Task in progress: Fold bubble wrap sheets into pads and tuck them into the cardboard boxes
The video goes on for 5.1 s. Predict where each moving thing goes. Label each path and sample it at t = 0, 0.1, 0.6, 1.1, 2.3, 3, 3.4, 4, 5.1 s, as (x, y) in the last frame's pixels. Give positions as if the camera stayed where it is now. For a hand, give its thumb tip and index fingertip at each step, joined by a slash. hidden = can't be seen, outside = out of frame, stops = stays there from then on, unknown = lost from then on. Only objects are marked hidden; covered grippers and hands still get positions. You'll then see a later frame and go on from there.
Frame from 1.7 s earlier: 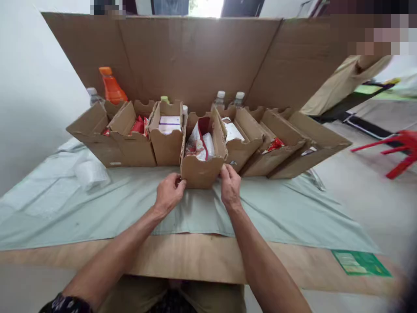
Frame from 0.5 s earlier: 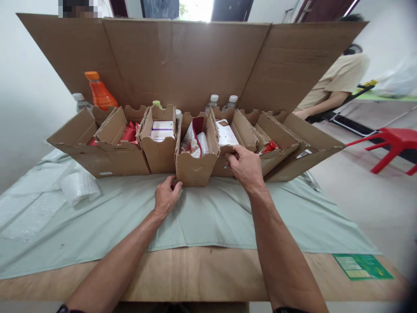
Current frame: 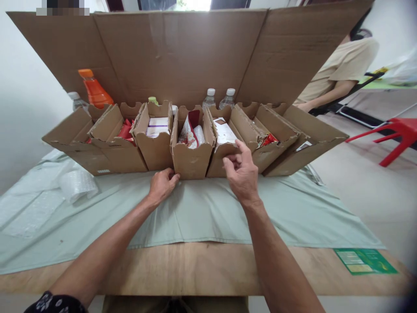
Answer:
bubble wrap sheet: (78, 185) (78, 185) (78, 185) (78, 185) (78, 185) (78, 185) (80, 189) (166, 216) (200, 205)
left hand: (176, 175)/(176, 177) (177, 173)/(176, 175) (179, 172)/(178, 166) (176, 171)/(177, 164) (177, 174)/(177, 162) (72, 202)/(64, 185) (59, 191)/(64, 186) (158, 212)/(155, 218) (179, 226)/(174, 224)
right hand: (225, 158)/(233, 139) (226, 159)/(232, 142) (213, 167)/(209, 166) (205, 172)/(202, 167) (196, 182)/(192, 178) (194, 179)/(192, 176) (196, 179)/(193, 177) (183, 238)/(173, 188) (220, 175)/(213, 173)

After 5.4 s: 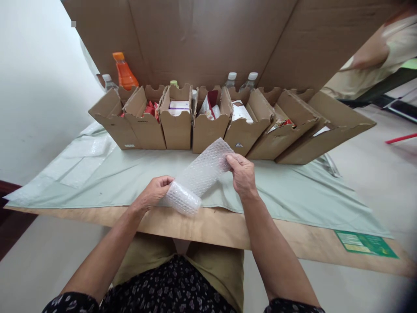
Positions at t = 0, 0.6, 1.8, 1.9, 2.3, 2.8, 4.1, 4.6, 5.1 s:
bubble wrap sheet: (197, 178) (197, 178) (182, 193) (182, 194) (182, 194) (182, 193) (182, 193) (184, 192) (191, 183)
left hand: (178, 188)/(176, 187) (170, 178)/(171, 180) (166, 191)/(166, 189) (165, 191)/(166, 188) (163, 188)/(164, 185) (164, 187)/(164, 184) (163, 190)/(165, 186) (164, 189)/(165, 187) (171, 203)/(168, 187)
right hand: (226, 155)/(223, 156) (230, 154)/(228, 154) (197, 183)/(198, 178) (195, 186)/(197, 178) (199, 184)/(198, 178) (200, 185)/(196, 179) (205, 181)/(197, 179) (202, 173)/(203, 179) (209, 164)/(212, 169)

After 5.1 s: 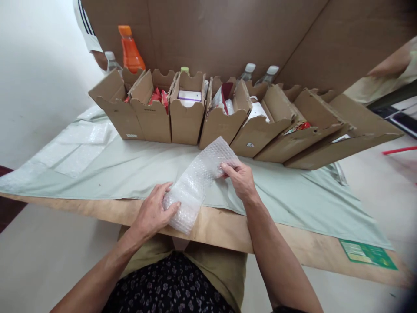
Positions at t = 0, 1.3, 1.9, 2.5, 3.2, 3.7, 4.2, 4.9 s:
bubble wrap sheet: (197, 181) (205, 188) (204, 183) (201, 182) (200, 185) (197, 178) (200, 184) (192, 190)
left hand: (176, 201)/(173, 184) (172, 196)/(177, 192) (172, 185)/(175, 188) (173, 167)/(174, 172) (167, 160)/(168, 149) (188, 198)/(186, 175) (173, 192)/(168, 169) (158, 224)/(166, 200)
right hand: (220, 163)/(221, 168) (245, 195)/(239, 192) (249, 182)/(250, 189) (237, 186)/(236, 179) (243, 171)/(247, 161) (200, 197)/(198, 175) unknown

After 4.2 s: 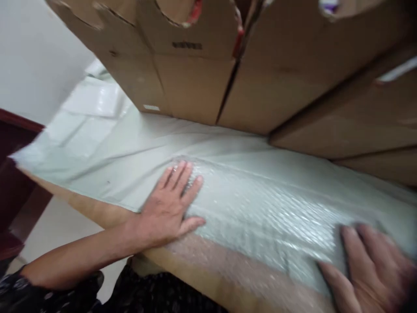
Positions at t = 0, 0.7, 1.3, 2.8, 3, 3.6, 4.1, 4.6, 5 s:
bubble wrap sheet: (264, 230) (243, 236) (266, 273) (243, 224) (244, 222) (236, 215) (248, 254) (213, 217) (206, 211)
left hand: (206, 220)/(203, 178) (178, 272)/(194, 244) (166, 236)/(167, 224) (234, 291)/(252, 256) (242, 295)/(258, 262) (256, 298)/(265, 262) (260, 303)/(263, 254) (189, 206)/(200, 189) (177, 195)/(182, 171)

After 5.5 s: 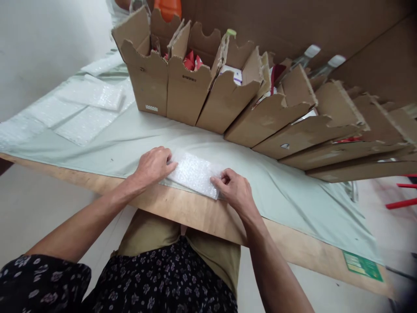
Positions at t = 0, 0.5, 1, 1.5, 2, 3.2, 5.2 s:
bubble wrap sheet: (194, 173) (198, 176) (170, 162) (171, 180) (168, 179) (186, 206) (317, 136)
cardboard box with white and purple cartons: (229, 85) (229, 85) (226, 89) (247, 138) (282, 154) (280, 150) (280, 150)
left hand: (173, 163)/(167, 165) (174, 172)/(176, 156) (148, 159)/(150, 151) (148, 165)/(150, 156) (150, 168)/(149, 159) (167, 206)/(183, 196) (306, 98)/(295, 93)
right hand: (214, 177)/(223, 183) (229, 188)/(230, 175) (239, 91)/(236, 73) (275, 169)/(260, 170) (327, 193)/(382, 160) (205, 213)/(204, 198) outside/(392, 144)

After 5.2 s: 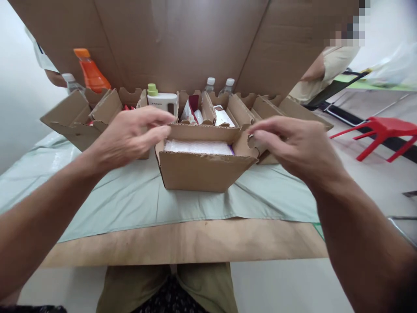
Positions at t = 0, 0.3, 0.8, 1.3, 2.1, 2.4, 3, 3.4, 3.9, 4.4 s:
bubble wrap sheet: (197, 148) (198, 147) (197, 148) (93, 29) (151, 162) (145, 165) (147, 156) (158, 135) (162, 113) (162, 113)
cardboard box with white and purple cartons: (203, 158) (202, 158) (201, 160) (128, 75) (155, 171) (145, 173) (141, 159) (153, 142) (158, 121) (158, 121)
left hand: (168, 130)/(171, 125) (172, 175)/(164, 148) (174, 173)/(165, 150) (61, 157)/(13, 88) unknown
right hand: (256, 134)/(248, 136) (227, 173)/(237, 150) (221, 173)/(238, 152) (209, 142)/(221, 92) (197, 168)/(196, 145) (178, 149)/(178, 137) (172, 150)/(171, 139) (181, 151)/(178, 159) (179, 150)/(178, 159) (132, 137)/(132, 122)

